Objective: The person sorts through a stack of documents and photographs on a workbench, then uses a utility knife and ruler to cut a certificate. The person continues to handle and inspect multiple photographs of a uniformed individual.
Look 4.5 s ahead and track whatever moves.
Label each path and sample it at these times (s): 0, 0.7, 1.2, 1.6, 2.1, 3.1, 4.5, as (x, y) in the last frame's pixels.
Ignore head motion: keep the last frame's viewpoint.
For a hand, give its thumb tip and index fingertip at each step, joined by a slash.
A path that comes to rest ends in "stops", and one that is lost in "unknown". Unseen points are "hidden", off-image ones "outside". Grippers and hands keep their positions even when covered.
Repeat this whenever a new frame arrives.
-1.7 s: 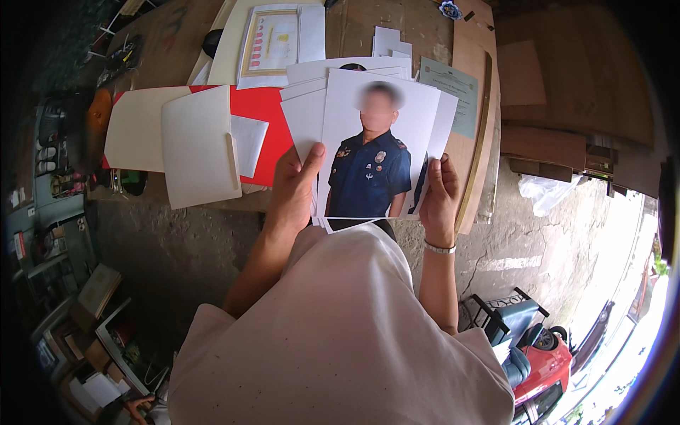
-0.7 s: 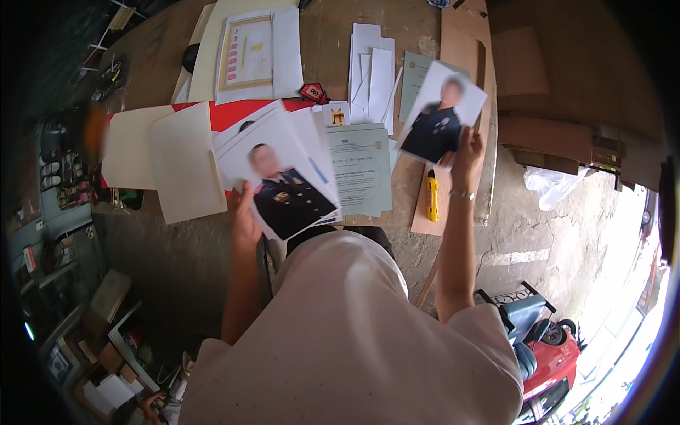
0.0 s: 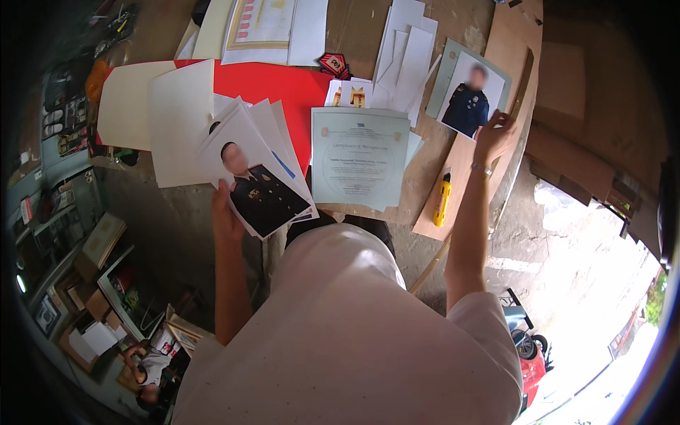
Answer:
stack of portrait photographs: (256, 167) (271, 148) (330, 143) (331, 143) (330, 143) (309, 142) (319, 139)
photo of officer in dark dress uniform: (255, 176) (269, 156) (329, 154) (330, 152) (329, 151) (308, 151) (319, 148)
green certificate: (358, 159) (361, 161) (386, 151) (387, 149) (387, 150) (376, 169) (386, 174)
left hand: (221, 179)/(230, 173) (235, 156)/(241, 155) (295, 150)/(302, 151) (300, 147)/(307, 147) (298, 146)/(311, 148) (278, 144)/(295, 142) (287, 147)/(292, 143)
right hand: (493, 111)/(496, 117) (399, 170)/(407, 169) (388, 167)/(408, 159) (385, 168)/(402, 159) (387, 168)/(401, 158) (403, 187)/(409, 179) (406, 169)/(417, 175)

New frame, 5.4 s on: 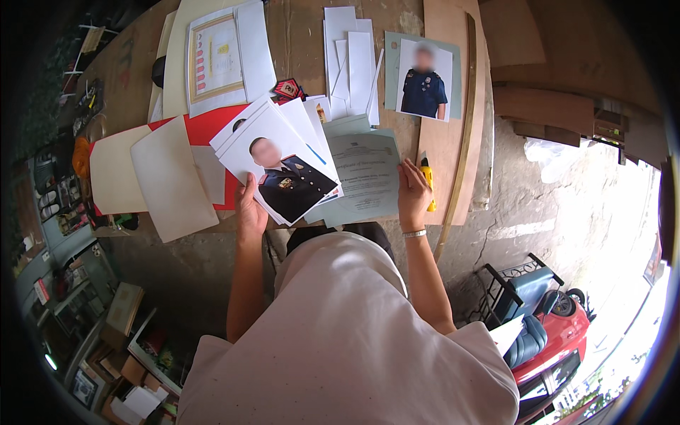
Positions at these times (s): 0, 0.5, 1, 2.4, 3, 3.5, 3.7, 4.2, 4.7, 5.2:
stack of portrait photographs: (277, 160) (272, 161) (292, 163) (281, 174) (298, 156) (306, 153) (293, 151) (283, 161) (258, 172) (267, 166)
photo of officer in dark dress uniform: (279, 168) (275, 169) (297, 173) (283, 185) (305, 167) (317, 167) (321, 165) (429, 82) stops
green certificate: (361, 178) (428, 113) (422, 74) (420, 78) (395, 74) stops
photo of officer in blue shirt: hidden hidden hidden hidden hidden hidden hidden (284, 167) (257, 181) (266, 173)
left hand: (247, 175)/(252, 169) (243, 179)/(247, 170) (260, 180)/(261, 167) (251, 194)/(249, 181) (273, 171)/(271, 164) (282, 162)/(276, 158) (266, 163)/(270, 159) (249, 175)/(263, 167) (227, 195)/(233, 180) (233, 182)/(241, 169)
right hand: (404, 167)/(406, 164) (477, 122)/(477, 122) (455, 67)/(466, 71) (453, 76)/(463, 77) (359, 172)/(366, 158) (353, 175)/(372, 168) (357, 172)/(370, 174) (456, 89)/(454, 94) (402, 136)/(418, 134) (385, 156)/(401, 151)

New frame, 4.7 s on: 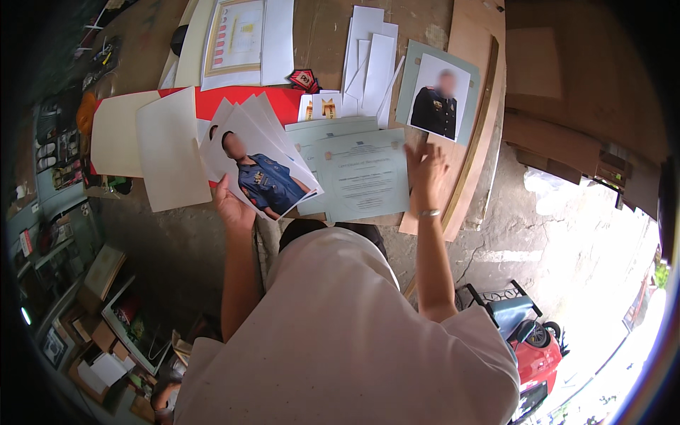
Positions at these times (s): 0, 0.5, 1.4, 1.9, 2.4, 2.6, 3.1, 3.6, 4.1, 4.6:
stack of portrait photographs: (259, 157) (270, 152) (268, 149) (271, 149) (265, 158) (268, 158) (273, 157) (278, 159) (283, 167) (307, 150)
green certificate: (363, 175) (363, 175) (358, 177) (336, 189) (362, 174) (364, 175) (367, 177) (440, 91) (437, 90) (424, 91)
photo of officer in blue shirt: (257, 166) (267, 159) (267, 156) (269, 156) (266, 165) (269, 166) (275, 167) (281, 172) (286, 180) (318, 163)
left hand: (225, 174)/(233, 161) (233, 163)/(243, 151) (231, 160)/(236, 150) (231, 158)/(237, 150) (232, 167)/(233, 157) (234, 167)/(237, 157) (238, 167)/(240, 157) (244, 171)/(250, 172) (249, 176)/(254, 170) (279, 159)/(277, 155)
right hand: (408, 145)/(423, 146) (388, 162)/(404, 160) (396, 157)/(408, 156) (409, 254)/(390, 251) (385, 156)/(403, 154) (387, 155)/(401, 155) (406, 164)/(410, 161) (491, 91)/(486, 92) (479, 82)/(483, 83) (358, 169)/(379, 164)

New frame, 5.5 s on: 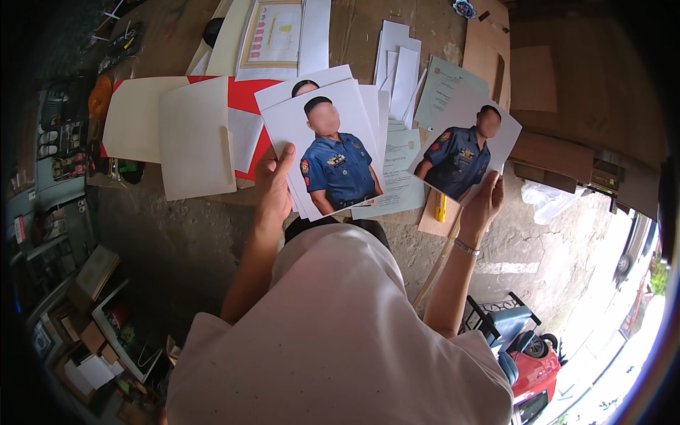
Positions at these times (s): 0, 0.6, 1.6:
stack of portrait photographs: (324, 145) (342, 149) (326, 146)
photo of broader officer in blue shirt: (327, 152) (346, 163) (429, 156)
left hand: (289, 147)/(291, 137) (312, 149)/(309, 139) (296, 144)/(291, 137)
right hand: (493, 172)/(483, 171) (392, 165)/(391, 160) (459, 159)/(453, 160)

